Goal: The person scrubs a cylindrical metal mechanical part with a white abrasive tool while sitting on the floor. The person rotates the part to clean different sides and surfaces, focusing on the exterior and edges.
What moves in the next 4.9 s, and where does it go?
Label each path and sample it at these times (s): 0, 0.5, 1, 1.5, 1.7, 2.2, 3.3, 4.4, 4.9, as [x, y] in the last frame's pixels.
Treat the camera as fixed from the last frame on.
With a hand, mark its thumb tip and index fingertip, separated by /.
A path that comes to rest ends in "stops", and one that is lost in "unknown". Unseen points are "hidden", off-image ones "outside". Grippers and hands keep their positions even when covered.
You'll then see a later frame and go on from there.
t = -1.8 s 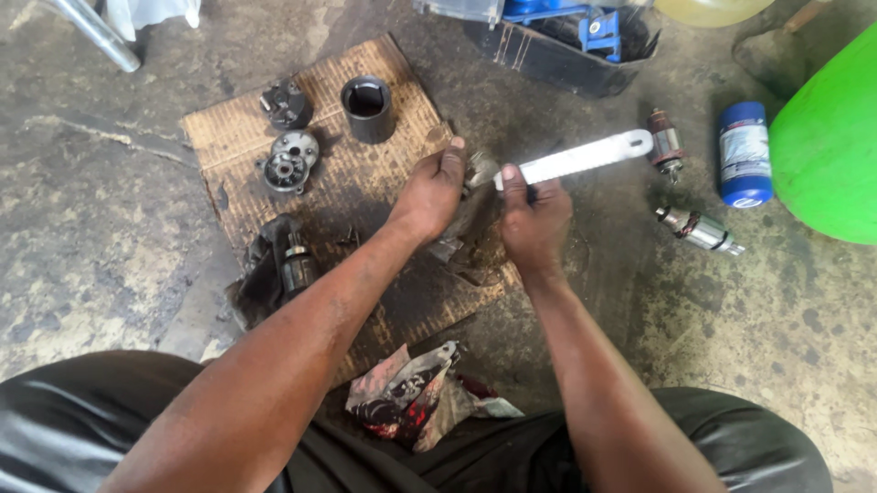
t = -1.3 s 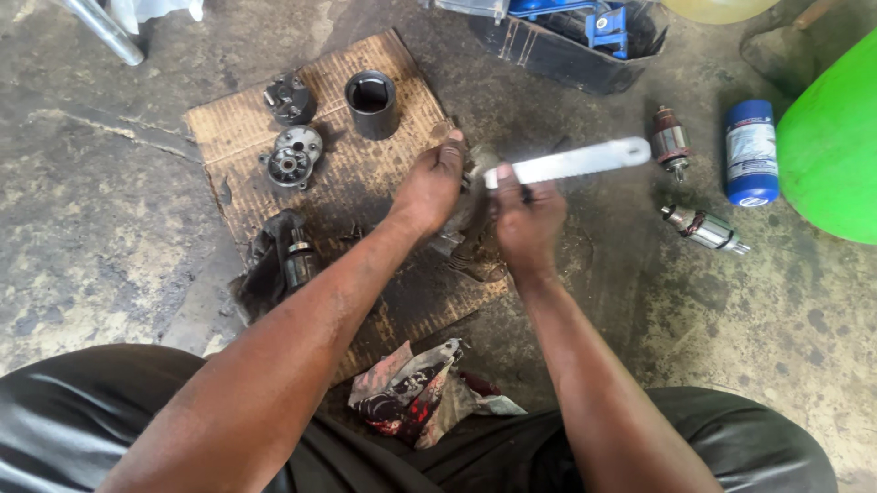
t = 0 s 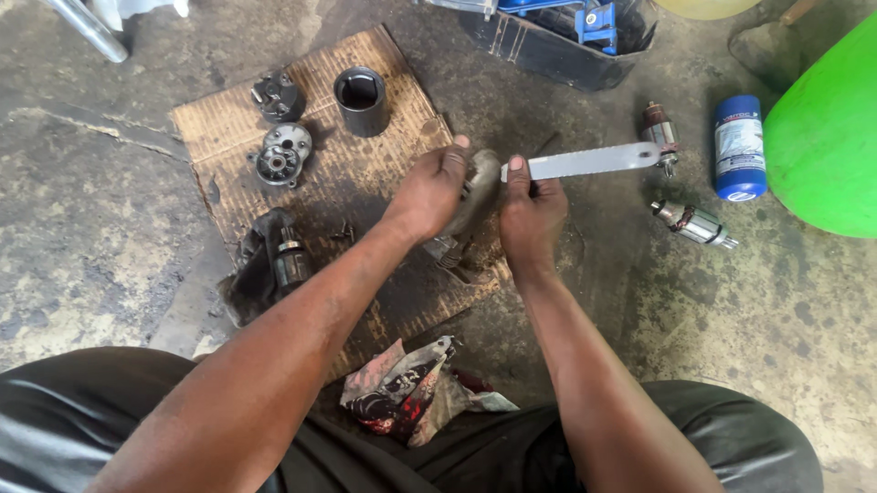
white serrated metal blade: [581, 163] [585, 142] [582, 138] [568, 116] [585, 142] [552, 156] [571, 138] [609, 136] [593, 137]
left hand: [462, 136]/[458, 156] [470, 138]/[461, 154] [466, 137]/[459, 149] [474, 148]/[470, 155] [457, 132]/[460, 157] [475, 144]/[478, 171] [469, 138]/[464, 167] [463, 139]/[456, 156] [464, 142]/[455, 154]
right hand: [519, 155]/[506, 167] [519, 156]/[509, 169] [516, 154]/[504, 165] [506, 157]/[502, 155] [542, 136]/[532, 146] [526, 151]/[512, 175] [531, 140]/[540, 141] [575, 129]/[579, 125] [562, 129]/[568, 131]

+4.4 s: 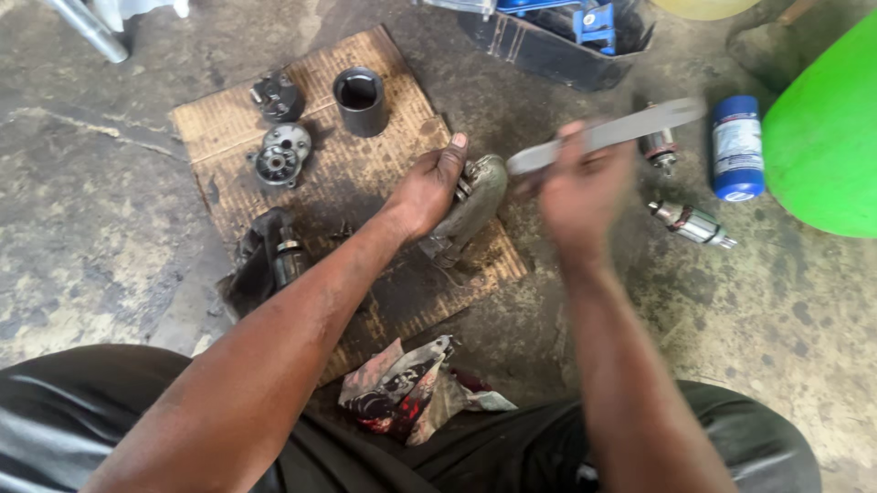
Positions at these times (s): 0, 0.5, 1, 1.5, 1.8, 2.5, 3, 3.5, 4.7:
white serrated metal blade: [606, 134] [590, 135] [553, 142] [566, 139] [566, 134] [598, 129] [607, 132] [584, 123] [526, 135]
left hand: [461, 138]/[454, 155] [462, 141]/[453, 153] [462, 138]/[457, 153] [467, 138]/[462, 155] [462, 138]/[464, 167] [451, 133]/[444, 155] [452, 141]/[461, 159] [453, 138]/[457, 161] [495, 217]/[493, 167]
right hand: [572, 128]/[577, 123] [560, 127]/[566, 130] [518, 144]/[525, 144] [528, 136]/[532, 141] [519, 138]/[512, 147] [549, 124]/[532, 137] [564, 124]/[547, 127] [537, 120]/[526, 132] [485, 162]/[507, 174]

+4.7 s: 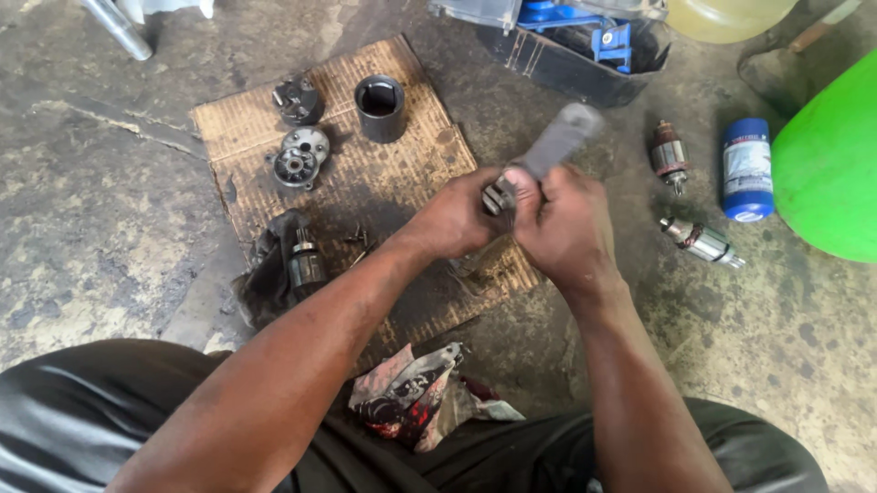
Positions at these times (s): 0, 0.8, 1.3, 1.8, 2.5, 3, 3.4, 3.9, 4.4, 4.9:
white serrated metal blade: [552, 148] [550, 141] [547, 142] [610, 139] [592, 130] [557, 152] [628, 141] [598, 128] [529, 147] [508, 173]
right hand: [510, 172]/[531, 185] [510, 170]/[532, 191] [508, 169]/[529, 196] [547, 160]/[534, 166] [533, 157]/[536, 179] [522, 161]/[541, 190] [560, 156]/[549, 169] [539, 157]/[541, 168] [498, 175]/[500, 177] [496, 188]/[498, 181]

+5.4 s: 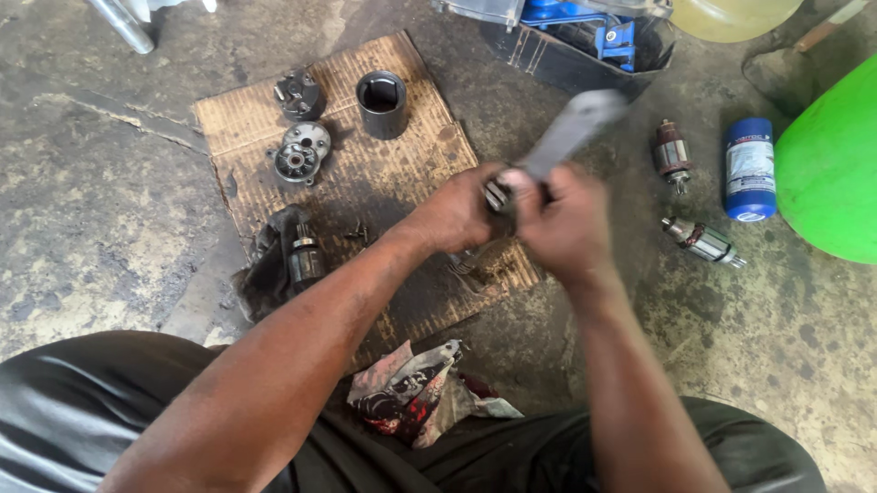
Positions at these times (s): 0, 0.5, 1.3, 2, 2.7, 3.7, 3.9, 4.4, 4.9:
white serrated metal blade: [565, 137] [577, 144] [540, 174] [584, 140] [587, 140] [532, 192] [575, 178] [502, 215] [497, 220]
round metal housing cover: [493, 212] [497, 212] [498, 225] [509, 158] [469, 145] [466, 231] stops
left hand: [509, 235]/[510, 182] [514, 230]/[504, 180] [522, 183]/[522, 182] [489, 121]/[490, 139] [431, 103]/[444, 123] [477, 172]/[455, 163] [478, 211]/[460, 178] [440, 270]/[450, 174] [444, 276]/[453, 182]
right hand: [509, 176]/[514, 180] [523, 167]/[522, 178] [531, 188]/[533, 156] [570, 171]/[568, 170] [568, 170]/[568, 163] [539, 207]/[531, 174] [587, 166]/[565, 145] [507, 232]/[505, 207] [502, 233]/[508, 211]

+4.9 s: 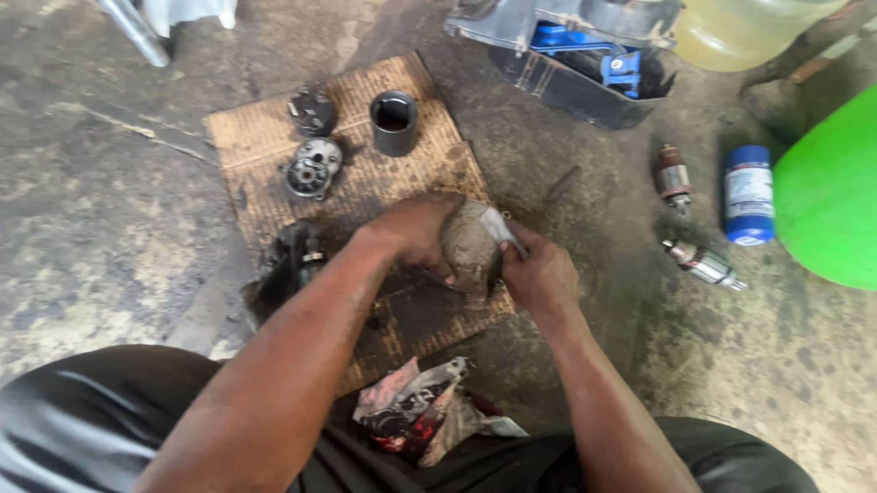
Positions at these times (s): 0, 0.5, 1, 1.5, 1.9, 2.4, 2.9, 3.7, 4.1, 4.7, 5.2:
white serrated metal blade: [503, 231] [514, 229] [512, 231] [503, 234] [477, 236] [485, 222] [490, 215] [489, 230] [482, 238] [497, 219] [518, 222]
left hand: [450, 284]/[461, 193] [447, 282]/[457, 192] [446, 281]/[458, 190] [444, 281]/[456, 191] [452, 281]/[449, 172] [450, 280]/[447, 174] [447, 282]/[445, 178] [447, 280]/[451, 178] [449, 281]/[453, 177] [449, 281]/[454, 182] [449, 282]/[477, 187]
right hand: [508, 244]/[514, 223] [514, 238]/[518, 212] [516, 243]/[516, 218] [507, 244]/[508, 219] [480, 245]/[481, 233] [492, 233]/[490, 218] [490, 223]/[490, 201] [494, 239]/[494, 226] [486, 248]/[479, 226] [503, 229]/[502, 209] [513, 232]/[527, 227]

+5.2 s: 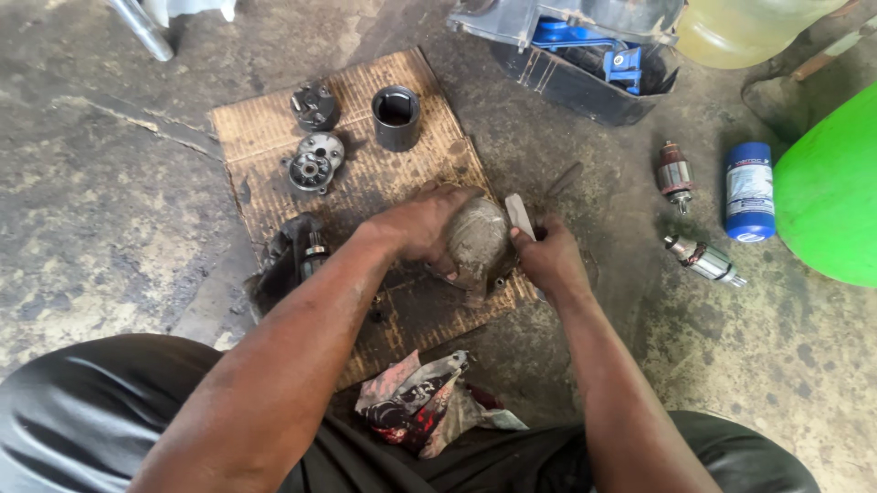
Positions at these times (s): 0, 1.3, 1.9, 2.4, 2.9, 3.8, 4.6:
white serrated metal blade: [521, 220] [516, 195] [521, 187] [522, 195] [510, 191] [518, 181] [517, 176]
round metal housing cover: [477, 241] [476, 215] [484, 215] [476, 218] stops
left hand: [451, 279]/[479, 185] [485, 251]/[492, 195] [503, 222]/[497, 186] [498, 226]/[490, 188] [497, 172]/[474, 158] [510, 193]/[498, 171] [508, 185]/[496, 170]
right hand: [515, 230]/[530, 225] [518, 199]/[516, 173] [516, 202]/[519, 169] [519, 203]/[519, 173] [510, 208]/[519, 176] [515, 197]/[525, 167] [516, 196]/[526, 156]

